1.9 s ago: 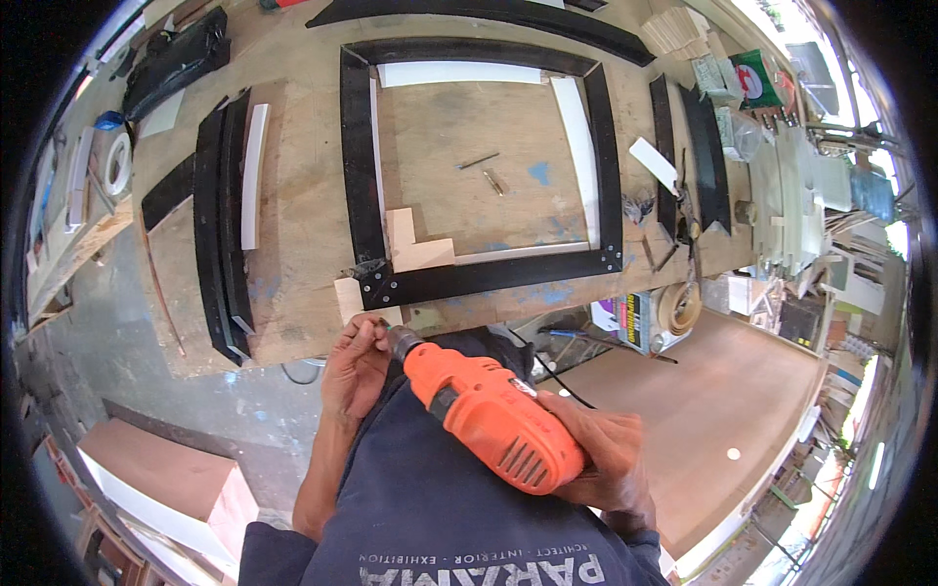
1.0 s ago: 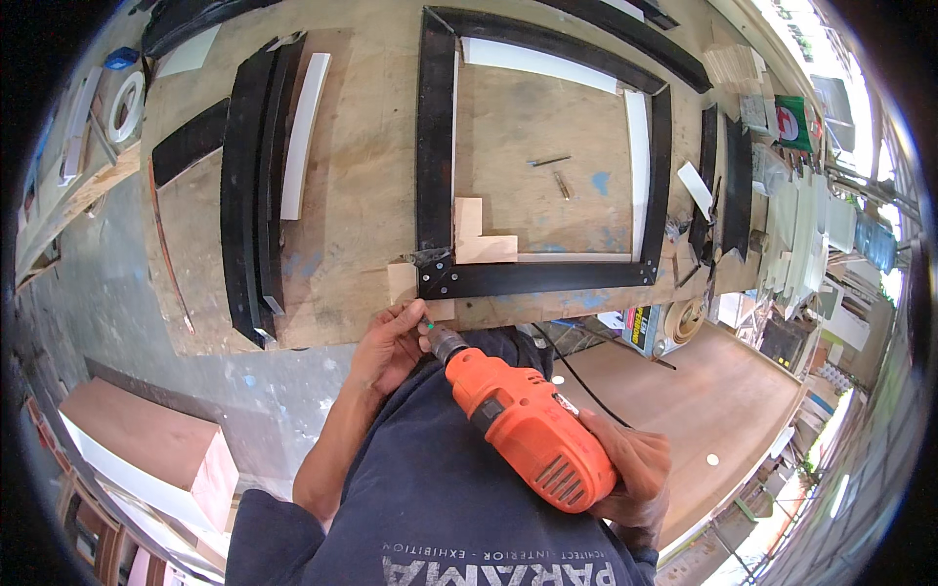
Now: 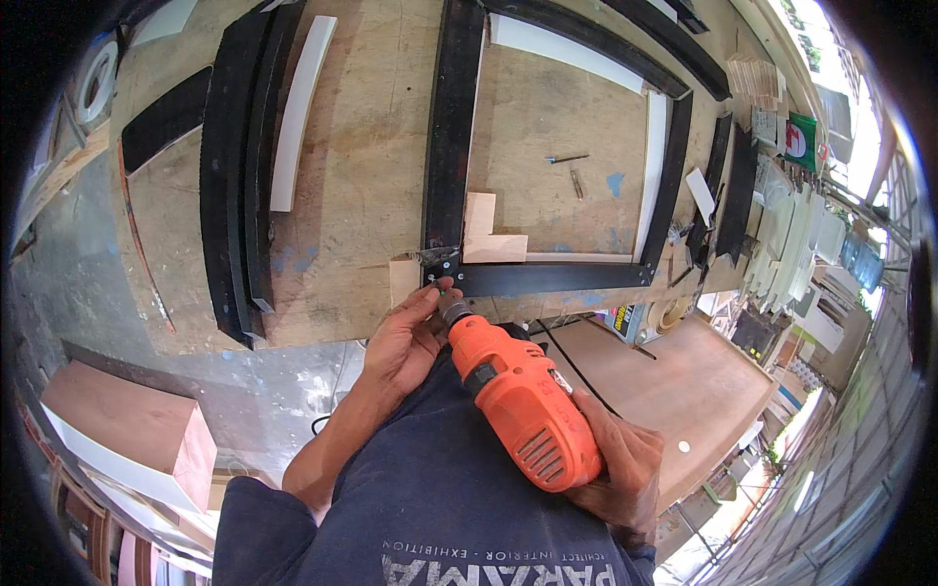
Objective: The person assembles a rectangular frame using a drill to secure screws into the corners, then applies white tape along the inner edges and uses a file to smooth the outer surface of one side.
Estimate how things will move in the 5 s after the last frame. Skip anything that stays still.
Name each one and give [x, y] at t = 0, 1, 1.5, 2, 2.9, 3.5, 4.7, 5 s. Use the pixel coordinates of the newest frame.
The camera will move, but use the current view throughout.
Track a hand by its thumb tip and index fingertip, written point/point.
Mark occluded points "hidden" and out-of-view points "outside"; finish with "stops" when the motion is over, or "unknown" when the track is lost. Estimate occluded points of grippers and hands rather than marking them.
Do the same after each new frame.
orange electric drill: [520, 398] [519, 402] [518, 402] [505, 399] stops
left hand: [428, 292]/[447, 281] [426, 292]/[446, 278] [426, 290]/[447, 279] [425, 289]/[447, 281] [429, 325]/[472, 333] [428, 322]/[473, 332] stops
right hand: [546, 462]/[581, 391] [545, 461]/[581, 395] [546, 461]/[576, 394] [538, 460]/[559, 386] [535, 467]/[555, 394] [530, 466]/[554, 392] [527, 466]/[556, 385] [528, 460]/[556, 382]

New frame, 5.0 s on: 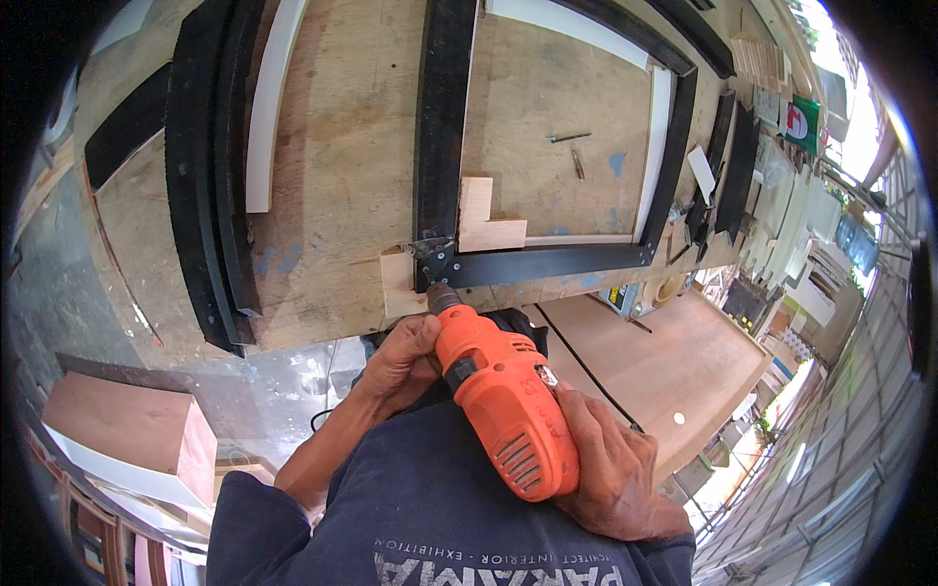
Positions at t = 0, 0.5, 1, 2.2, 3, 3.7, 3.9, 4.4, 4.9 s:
orange electric drill: [504, 397] [503, 400] [500, 393] [694, 353] [712, 297] [653, 306] [662, 293] [653, 278] [645, 276]
left hand: [423, 314]/[470, 327] [421, 318]/[467, 329] [419, 316]/[463, 325] [427, 254]/[376, 231] [363, 215]/[296, 218] [315, 202]/[255, 211] [325, 206]/[265, 214] [362, 239]/[315, 234] [374, 239]/[327, 234]
right hand: [535, 458]/[564, 384] [549, 455]/[566, 382] [562, 441]/[560, 376] [675, 408]/[705, 373] [715, 324]/[711, 300] [661, 325]/[657, 307] [667, 301]/[664, 285] [663, 282]/[638, 287] [646, 289]/[637, 301]

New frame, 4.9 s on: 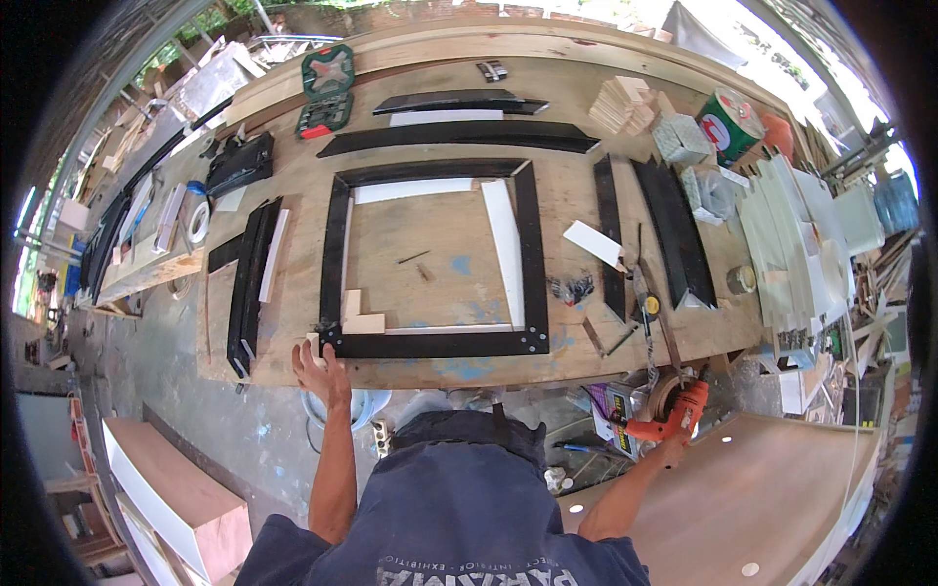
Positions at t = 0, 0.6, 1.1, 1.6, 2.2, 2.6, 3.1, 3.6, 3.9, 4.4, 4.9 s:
black rectangular frame: [434, 258] [427, 259] [423, 256] [423, 256] [439, 259] [435, 255] [428, 237] [430, 233] [434, 232] [433, 229] [446, 202]
L-shaped wooden block: [359, 318] [359, 318] [363, 321] [358, 325] [565, 329] [595, 333] [599, 325] [595, 311] [595, 312] [601, 287] [613, 284]
L-shaped wooden block: [314, 347] [314, 347] [326, 363] [309, 340] [583, 335] [612, 343] [617, 336] [614, 320] [611, 321] [617, 290] [628, 279]
white strip: [347, 249] [347, 249] [347, 249] [347, 249] [347, 249] [340, 236] [321, 240] [326, 236] [332, 230] [364, 247] [364, 247]
left hand: [328, 345]/[307, 340] [340, 276]/[321, 274] [363, 380]/[311, 355] [346, 375]/[296, 331] [355, 280]/[329, 276] [342, 267]/[319, 261] [334, 255]/[312, 254] [332, 248]/[309, 244] [336, 243]/[310, 233] [334, 235]/[311, 227] [321, 216]/[293, 204]
right hand: [680, 427]/[679, 447] [423, 327]/[424, 303] [380, 336]/[380, 306] [364, 330]/[357, 314] [568, 344]/[577, 326] [593, 350]/[604, 336] [603, 341]/[612, 328] [598, 322]/[605, 311] [595, 324]/[604, 313] [601, 295]/[610, 296] [631, 266]/[657, 267]

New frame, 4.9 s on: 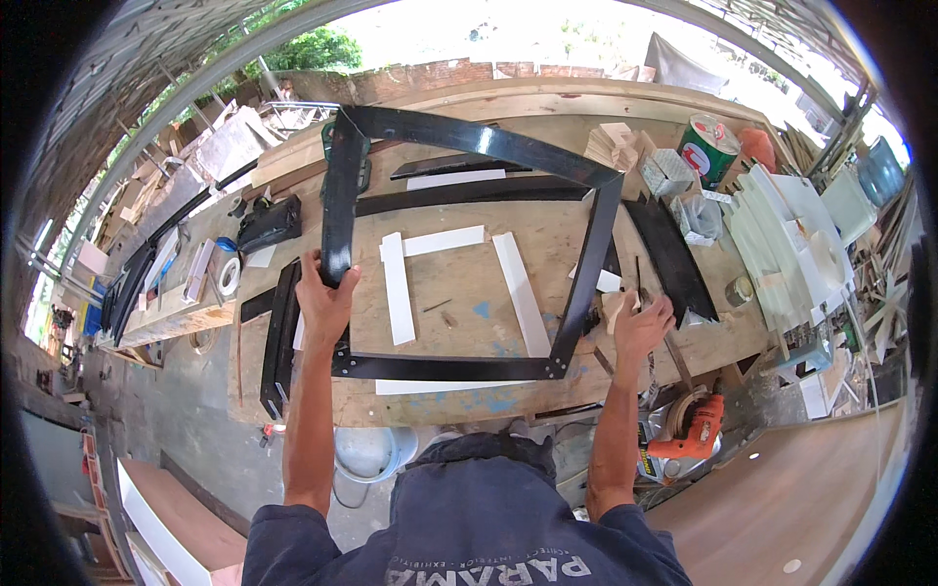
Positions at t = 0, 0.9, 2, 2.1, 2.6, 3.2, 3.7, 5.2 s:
black rectangular frame: [462, 252] [491, 243] [530, 275] [519, 274] [482, 223] [300, 196] [375, 241] [466, 309]
left hand: [355, 266]/[329, 255] [336, 395]/[332, 378] [360, 284]/[395, 311] [350, 302]/[386, 335] [322, 215]/[317, 232] [397, 244]/[409, 268] [457, 343]/[452, 378] [406, 240]/[418, 200]
right hand: [631, 293]/[655, 290] [599, 195]/[617, 152] [655, 241]/[658, 237] [649, 258]/[653, 237] [627, 229]/[620, 234] [214, 49]/[303, 43] [303, 50]/[402, 85] [413, 408]/[450, 371]

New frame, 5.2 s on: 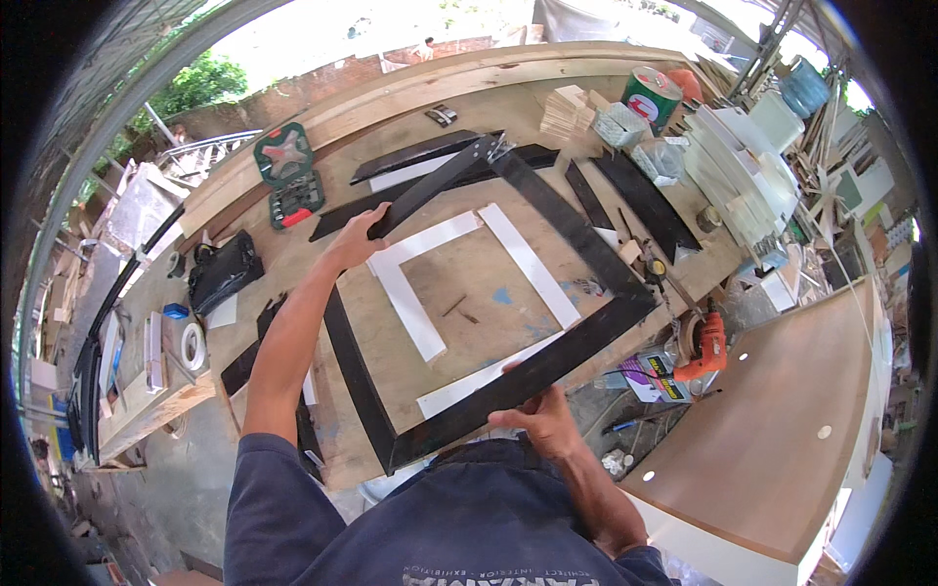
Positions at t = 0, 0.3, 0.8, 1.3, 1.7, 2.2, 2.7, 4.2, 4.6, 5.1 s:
black rectangular frame: [476, 300] [462, 323] [460, 312] [459, 309] [450, 301] [446, 292] [448, 303] [441, 310] [448, 298] [453, 301]
white strip: [409, 308] [409, 308] [409, 308] [401, 306] [389, 301] [389, 294] [392, 301] [383, 311] [381, 299] [384, 302]
left hand: [383, 246]/[384, 200] [395, 268]/[397, 230] [406, 247]/[405, 220] [401, 308]/[375, 290] [399, 327]/[378, 308] [401, 320]/[375, 304] [407, 330]/[382, 315] [403, 346]/[366, 326] [392, 343]/[362, 319] [386, 353]/[351, 329]
right hand: [490, 420]/[503, 369] [481, 431]/[491, 409] [488, 405]/[497, 409] [570, 344]/[591, 331] [547, 312]/[565, 289] [540, 289]/[555, 267] [549, 315]/[560, 285] [542, 324]/[558, 303] [543, 324]/[558, 301] [548, 333]/[563, 304]

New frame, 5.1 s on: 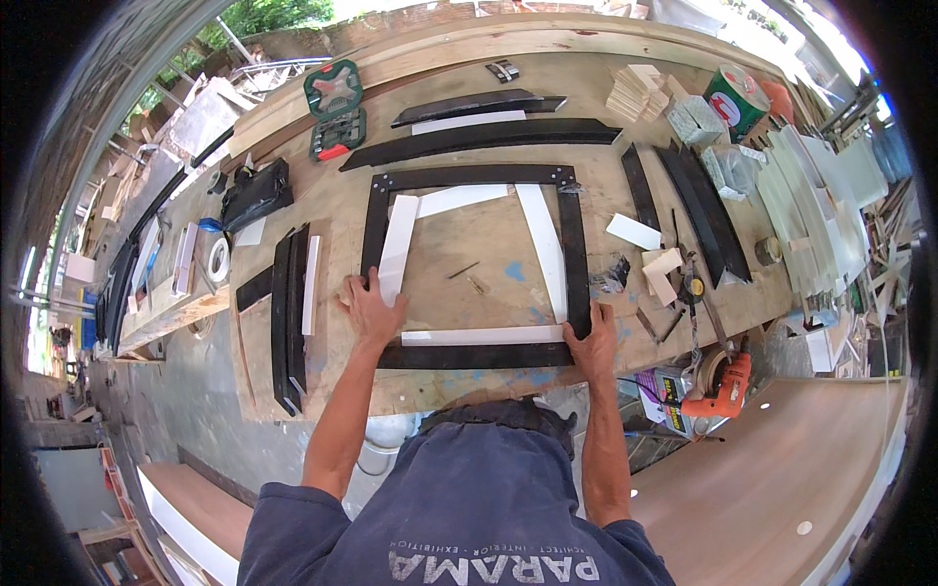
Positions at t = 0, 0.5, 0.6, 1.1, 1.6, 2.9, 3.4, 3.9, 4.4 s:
white strip: [545, 249] [545, 249] [545, 249] [545, 249] [520, 225] [550, 252] stops
white strip: [397, 252] [382, 267] [383, 268] [378, 266] [378, 266] [378, 266] [378, 266] [382, 268] [372, 264]
left hand: [397, 300]/[369, 269] [393, 312]/[359, 284] [395, 316]/[359, 287] [375, 314]/[348, 294] [515, 233]/[499, 211] [524, 246]/[519, 214] [375, 285]/[346, 281] [386, 290]/[353, 274] [381, 270]/[362, 245]
right hand: [564, 325]/[589, 299] [557, 315]/[578, 286] [557, 311]/[578, 282] [557, 292]/[575, 261] [558, 298]/[571, 264] [566, 318]/[581, 282] [566, 316]/[582, 277] [572, 322]/[583, 283] [570, 305]/[586, 275]

